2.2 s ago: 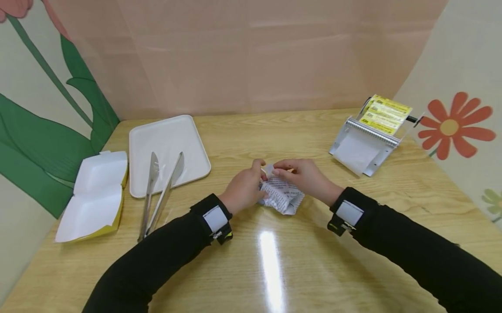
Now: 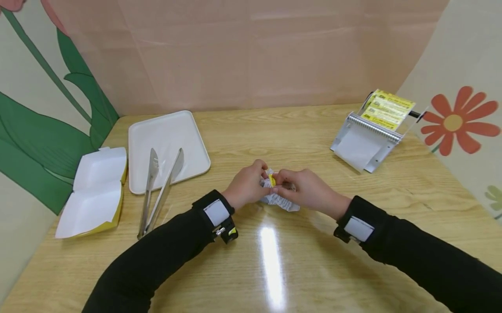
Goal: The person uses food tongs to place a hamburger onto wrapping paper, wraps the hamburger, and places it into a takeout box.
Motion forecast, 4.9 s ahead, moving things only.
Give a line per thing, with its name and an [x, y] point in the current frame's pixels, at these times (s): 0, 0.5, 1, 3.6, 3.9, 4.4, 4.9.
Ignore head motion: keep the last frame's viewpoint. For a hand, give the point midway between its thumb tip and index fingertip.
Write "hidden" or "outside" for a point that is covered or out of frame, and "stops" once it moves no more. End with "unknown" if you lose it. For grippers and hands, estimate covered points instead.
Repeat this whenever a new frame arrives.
yellow sticker label: [271, 180] [275, 186] [275, 188] [279, 185] stops
left hand: [284, 179] [283, 179] [284, 180] [107, 190] [109, 190] [112, 191] [109, 180]
right hand: [290, 190] [292, 203] [291, 196] [292, 187] stops

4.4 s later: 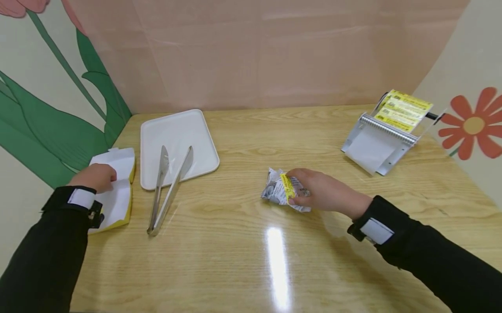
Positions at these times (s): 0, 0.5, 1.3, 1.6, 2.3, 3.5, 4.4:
paper-wrapped hamburger: [284, 190] [285, 189] [292, 192] [298, 193] [310, 191] [310, 187] [317, 177]
yellow sticker label: [287, 186] [289, 187] [297, 190] [302, 191] [316, 189] [316, 184] [320, 179]
yellow and white clamshell takeout box: [111, 189] [109, 184] [207, 179] [236, 189] [258, 197] [263, 187] [261, 183]
left hand: [125, 187] [122, 176] [218, 166] [251, 176] [271, 186] [301, 173] [323, 177]
right hand: [302, 188] [302, 189] [310, 191] [315, 191] [329, 190] [328, 185] [339, 178]

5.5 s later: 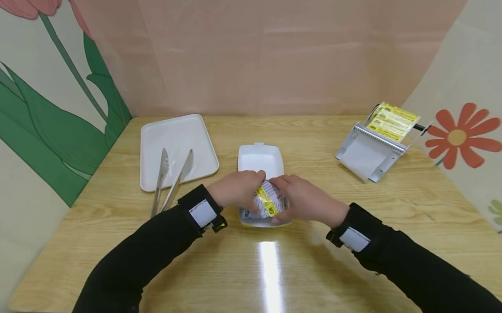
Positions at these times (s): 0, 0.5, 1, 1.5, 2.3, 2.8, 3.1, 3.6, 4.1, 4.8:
paper-wrapped hamburger: [265, 201] [261, 200] [261, 201] [266, 190] [266, 190] [266, 190] [266, 190] [266, 190] [266, 190] hidden
yellow sticker label: [267, 202] [262, 201] [262, 201] [265, 190] [265, 190] [265, 190] [265, 190] [265, 190] [265, 190] hidden
yellow and white clamshell takeout box: [262, 183] [262, 183] [262, 183] [262, 183] [266, 177] [268, 174] stops
left hand: [275, 201] [272, 203] [273, 197] [250, 164] [258, 171] [259, 169] [258, 167] [259, 165] [260, 170] [261, 175]
right hand: [284, 201] [281, 204] [285, 201] [303, 169] [299, 170] [302, 166] [305, 167] [308, 166] [307, 167] [306, 172]

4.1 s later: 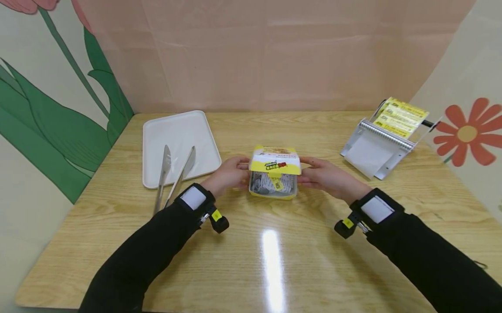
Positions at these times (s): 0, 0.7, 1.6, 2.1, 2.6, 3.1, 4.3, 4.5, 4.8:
left hand: [263, 167] [264, 172] [268, 177] [271, 182] [269, 177] [270, 179] [270, 178] [271, 171] [276, 172]
right hand: [312, 165] [310, 170] [305, 176] [304, 178] [307, 169] [304, 172] stops

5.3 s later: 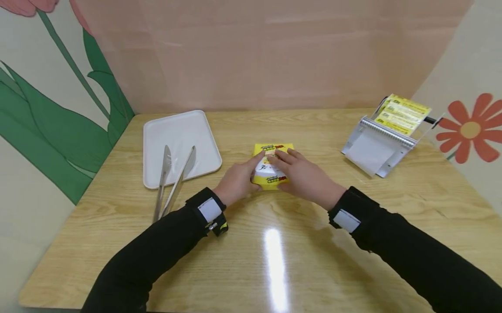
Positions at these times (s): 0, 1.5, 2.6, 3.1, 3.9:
right hand: [287, 173] [287, 174] [287, 174] [287, 174] [305, 165]

